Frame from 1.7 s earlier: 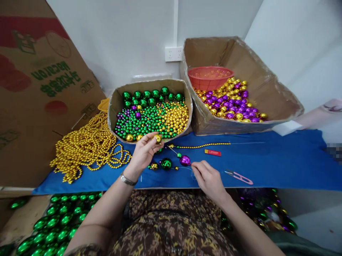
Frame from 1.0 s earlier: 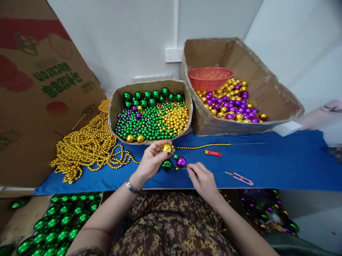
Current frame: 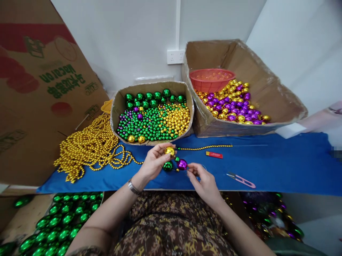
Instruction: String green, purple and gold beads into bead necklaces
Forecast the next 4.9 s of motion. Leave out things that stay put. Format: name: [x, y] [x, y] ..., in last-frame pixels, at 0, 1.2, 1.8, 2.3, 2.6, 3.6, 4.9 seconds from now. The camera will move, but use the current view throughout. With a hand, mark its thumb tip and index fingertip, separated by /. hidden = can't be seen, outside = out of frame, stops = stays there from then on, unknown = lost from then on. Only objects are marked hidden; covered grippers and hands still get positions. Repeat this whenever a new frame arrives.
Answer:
long beading needle: [175, 157] [166, 144] [168, 144] [178, 156] [182, 157] [234, 134] [252, 139]
partly strung bead necklace: [168, 166] [168, 166] [168, 166] [168, 166] [168, 166] [166, 163] [156, 157]
medium gold bead: [170, 152] [172, 149] [173, 149] [176, 153] [185, 161] [189, 159] [179, 165]
medium purple bead: [182, 164] [184, 163] [185, 163] [186, 163] [191, 167] hidden [167, 163]
small purple bead: hidden [154, 131] [164, 140] [172, 148] [178, 150] [197, 157] [186, 167]
left hand: [171, 155]/[171, 145] [152, 129]/[151, 127] [163, 138]/[165, 137] [174, 148]/[172, 145] [183, 153]/[182, 154] [198, 161]/[196, 161] [146, 123]/[146, 120]
right hand: [190, 170]/[187, 167] [191, 169]/[189, 161] [192, 169]/[190, 161] [192, 168]/[190, 163] [196, 168]/[192, 162] [224, 133]/[216, 134] [241, 150]/[237, 145]

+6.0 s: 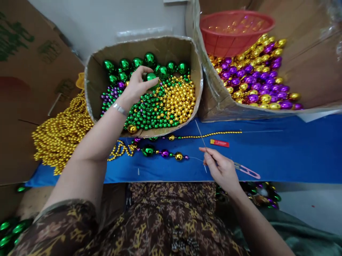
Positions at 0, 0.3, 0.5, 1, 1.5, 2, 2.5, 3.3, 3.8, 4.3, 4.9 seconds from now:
long beading needle: [201, 135] [179, 139] [178, 149] [177, 153] [179, 157] [179, 158] [181, 161] [180, 156] [186, 160] [184, 162] [181, 161]
large green bead: hidden [153, 113] [157, 126] [160, 131] [167, 146] [167, 149] [169, 153] [150, 155] [164, 159] [166, 157] [165, 156]
right hand: [205, 155]/[199, 149] [192, 160]/[184, 155] [191, 167]/[183, 160] [191, 171]/[182, 165] [187, 169]/[180, 163] [188, 171]/[180, 164] [190, 174]/[183, 167] [202, 169]/[192, 160] [208, 166]/[197, 159] [197, 169]/[190, 163] [194, 170]/[188, 164]

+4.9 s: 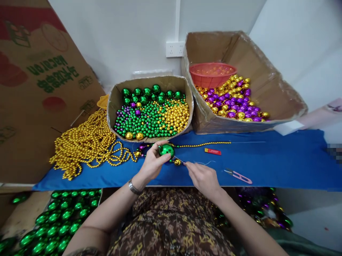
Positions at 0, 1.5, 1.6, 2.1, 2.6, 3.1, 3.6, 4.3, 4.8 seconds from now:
long beading needle: [180, 160] [176, 142] [176, 143] [176, 146] [179, 141] [178, 146] [179, 147] [196, 137] [233, 127]
partly strung bead necklace: [143, 153] [143, 153] [143, 153] [143, 153] [143, 153] [143, 153] [143, 153] [143, 153] [152, 156]
small purple bead: [186, 163] [186, 163] [186, 163] [186, 163] [186, 163] [186, 163] [186, 163] [186, 163] [176, 162]
large green bead: [167, 151] [185, 153] [185, 153] [184, 155] [190, 153] [185, 153] [187, 154] [199, 165] [189, 162]
small gold bead: hidden [168, 132] [169, 135] [170, 137] [183, 143] [178, 145] [180, 147] [202, 159] [195, 162]
left hand: [171, 154]/[167, 142] [167, 130]/[167, 129] [167, 132]/[167, 132] [169, 136]/[166, 135] [158, 125]/[157, 122] [177, 142]/[177, 141] [178, 143]/[176, 145] [188, 150]/[188, 139] [196, 165]/[194, 161]
right hand: [190, 167]/[185, 164] [195, 161]/[191, 161] [194, 162]/[191, 162] [194, 163]/[191, 163] [198, 161]/[194, 160] [194, 160]/[190, 159] [196, 159]/[192, 153] [199, 149]/[194, 147] [227, 143]/[225, 143]

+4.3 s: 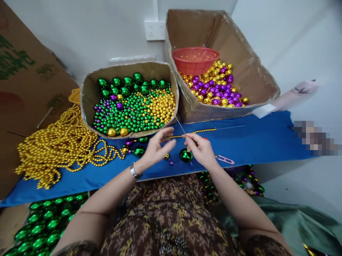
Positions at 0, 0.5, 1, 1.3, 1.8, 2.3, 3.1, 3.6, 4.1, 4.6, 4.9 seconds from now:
long beading needle: [182, 128] [216, 115] [254, 121] [255, 122] [243, 111] [262, 120] [213, 120] [185, 126] [167, 140] [167, 143] [168, 143]
partly strung bead necklace: [139, 151] [138, 152] [126, 158] [121, 150] [118, 147] [113, 148] [106, 145] stops
medium gold bead: [167, 156] hidden hidden hidden [144, 153] [140, 157] [136, 159] stops
medium purple bead: [154, 153] [154, 153] [142, 159] [138, 157] [132, 153] [128, 156] [124, 156] stops
small purple bead: [172, 163] [165, 158] [160, 155] [158, 154] hidden hidden [142, 158] stops
large green bead: [186, 155] [177, 153] [170, 154] [166, 153] [162, 150] [156, 151] [150, 157] stops
small gold bead: [189, 149] [183, 152] [177, 151] [177, 151] [170, 152] [164, 152] [161, 154] stops
medium purple bead: [119, 107] [119, 107] [119, 107] [119, 107] [119, 107] [119, 107] [119, 107] [128, 109] [138, 113] [149, 126] [150, 126]
left hand: [174, 142]/[174, 130] [184, 155]/[182, 151] [170, 160]/[171, 148] [154, 156]/[154, 151] [166, 161]/[167, 148] [162, 156]/[162, 151] [130, 132]/[130, 128] [126, 111]/[124, 107] [136, 109]/[137, 107] [146, 122]/[147, 121] [146, 122]/[148, 123]
right hand: [185, 139]/[180, 138] [211, 131]/[209, 131] [245, 127]/[246, 129] [244, 128]/[246, 130] [231, 126]/[233, 128] [242, 130]/[245, 132] [210, 136]/[209, 134] [192, 144]/[189, 141] [179, 151]/[175, 150] [179, 154]/[174, 152] [179, 154]/[175, 152]

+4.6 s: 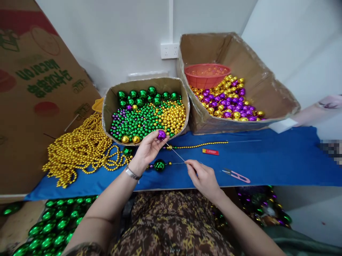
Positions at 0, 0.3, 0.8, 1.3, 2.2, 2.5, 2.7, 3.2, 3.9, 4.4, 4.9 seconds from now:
long beading needle: [177, 153] [178, 153] [179, 156] [178, 146] [175, 146] [175, 149] [175, 146] [170, 149] [174, 151] [173, 151] [178, 157]
medium purple bead: [161, 135] [162, 136] [168, 144] [186, 156] [184, 157] [183, 156] [186, 157] [182, 160] stops
small green bead: hidden hidden hidden hidden [163, 136] [169, 141] [180, 152] [175, 154] [177, 154] stops
medium gold bead: [136, 140] [136, 140] [136, 140] [136, 140] [136, 140] [136, 140] [136, 140] [139, 136] [163, 139] [163, 142] [171, 151]
left hand: [158, 131]/[160, 131] [158, 131]/[160, 132] [172, 146]/[169, 141] [158, 130]/[158, 129] [163, 133]/[165, 132] [170, 140]/[170, 136] [163, 142]/[163, 135] [142, 138]/[141, 133] [160, 135]/[160, 134] [164, 142]/[161, 137] [174, 153]/[165, 140]

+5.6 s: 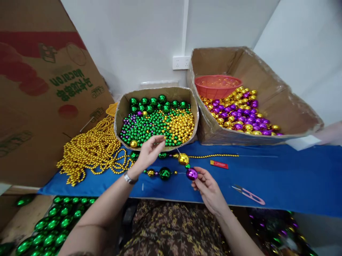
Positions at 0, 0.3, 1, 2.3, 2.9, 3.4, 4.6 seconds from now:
long beading needle: [178, 151] [180, 152] [177, 152] [174, 154] [181, 158] [199, 155] [320, 153]
small purple bead: [157, 174] [157, 174] [157, 174] [157, 174] hidden hidden [149, 167]
large green bead: [165, 174] [165, 174] [165, 174] [165, 174] [165, 174] [165, 174] [156, 167]
medium gold bead: [183, 159] [185, 158] [182, 158] [181, 160] [184, 163] [199, 173] [184, 177]
small purple bead: hidden hidden hidden [170, 148] [179, 157] hidden [192, 177]
left hand: [162, 141]/[163, 136] [148, 131]/[150, 131] [156, 128]/[157, 127] [173, 149]/[170, 146] [180, 155]/[179, 155] [198, 143]/[198, 143] [185, 179]/[184, 173]
right hand: [196, 176]/[194, 169] [198, 176]/[196, 169] [197, 177]/[196, 169] [199, 177]/[197, 169] [196, 176]/[194, 171] [198, 165]/[192, 161] [290, 159]/[284, 164]

